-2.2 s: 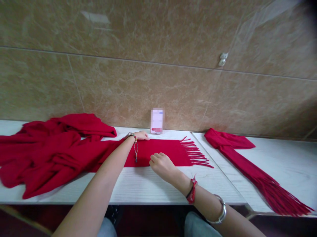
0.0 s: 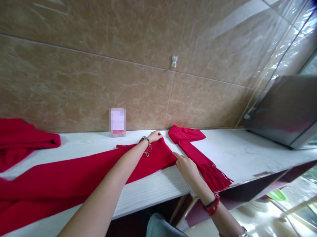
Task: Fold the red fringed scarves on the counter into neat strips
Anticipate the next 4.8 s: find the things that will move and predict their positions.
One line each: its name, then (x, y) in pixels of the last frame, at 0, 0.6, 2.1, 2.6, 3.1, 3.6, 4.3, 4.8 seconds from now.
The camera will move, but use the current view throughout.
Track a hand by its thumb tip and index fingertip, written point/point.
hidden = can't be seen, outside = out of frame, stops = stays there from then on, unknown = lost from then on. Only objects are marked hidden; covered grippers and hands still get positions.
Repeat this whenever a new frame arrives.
large red fringed scarf: (74, 179) (101, 178) (69, 172) (74, 171) stops
left hand: (163, 137)/(162, 138) (149, 147)/(146, 146) (148, 177)/(154, 165) (145, 167)/(154, 163) (145, 168)/(153, 167) (148, 169)/(156, 167) (149, 165)/(155, 164) (154, 174)/(152, 170)
right hand: (179, 160)/(173, 153) (182, 162)/(175, 156) (167, 158)/(163, 151) (169, 165)/(164, 164) (168, 169)/(163, 166) (168, 168)/(164, 167) (170, 167)/(164, 167) (174, 163)/(169, 164)

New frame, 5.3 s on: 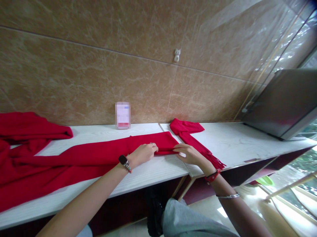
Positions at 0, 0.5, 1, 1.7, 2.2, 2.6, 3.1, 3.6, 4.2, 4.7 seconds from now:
left hand: (153, 152)/(156, 153) (157, 154)/(156, 151) (155, 152)/(157, 152) (160, 162)/(165, 155) (159, 159)/(165, 152) (155, 156)/(156, 147) (146, 146)/(142, 138) (140, 150)/(137, 141) (61, 174)/(71, 161) (43, 162)/(53, 157)
right hand: (177, 154)/(172, 152) (175, 142)/(171, 140) (177, 143)/(175, 144) (183, 144)/(176, 143) (177, 145)/(173, 140) (158, 142)/(157, 136) (158, 137)/(158, 132) (160, 137)/(162, 133) (107, 166)/(105, 156) (122, 158)/(119, 150)

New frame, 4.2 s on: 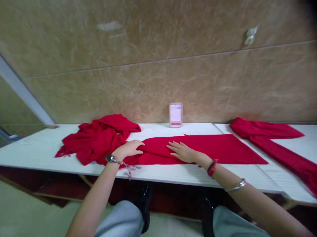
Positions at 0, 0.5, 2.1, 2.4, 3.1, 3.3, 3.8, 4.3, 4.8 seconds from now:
large red fringed scarf: (154, 150) (154, 148) (149, 149) (148, 149) (151, 148) (153, 147) (151, 145) (148, 141) (152, 146)
left hand: (142, 153)/(145, 146) (132, 144)/(135, 141) (96, 136)/(98, 130) unknown
right hand: (170, 155)/(166, 147) (179, 151)/(175, 144) (159, 140)/(157, 139) (158, 150)/(155, 148) (159, 160)/(155, 148) (164, 158)/(160, 147) (157, 152)/(155, 142) (158, 148)/(156, 149) (164, 151)/(159, 142)

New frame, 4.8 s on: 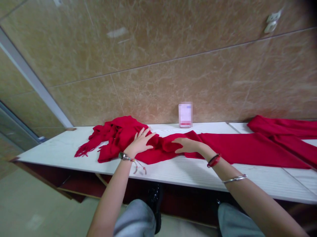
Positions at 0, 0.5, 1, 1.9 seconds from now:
large red fringed scarf: (162, 147) (168, 148) (169, 147) (171, 146)
left hand: (151, 145)/(155, 134) (145, 146)/(152, 143) (152, 138)/(154, 140) (149, 144)/(151, 147)

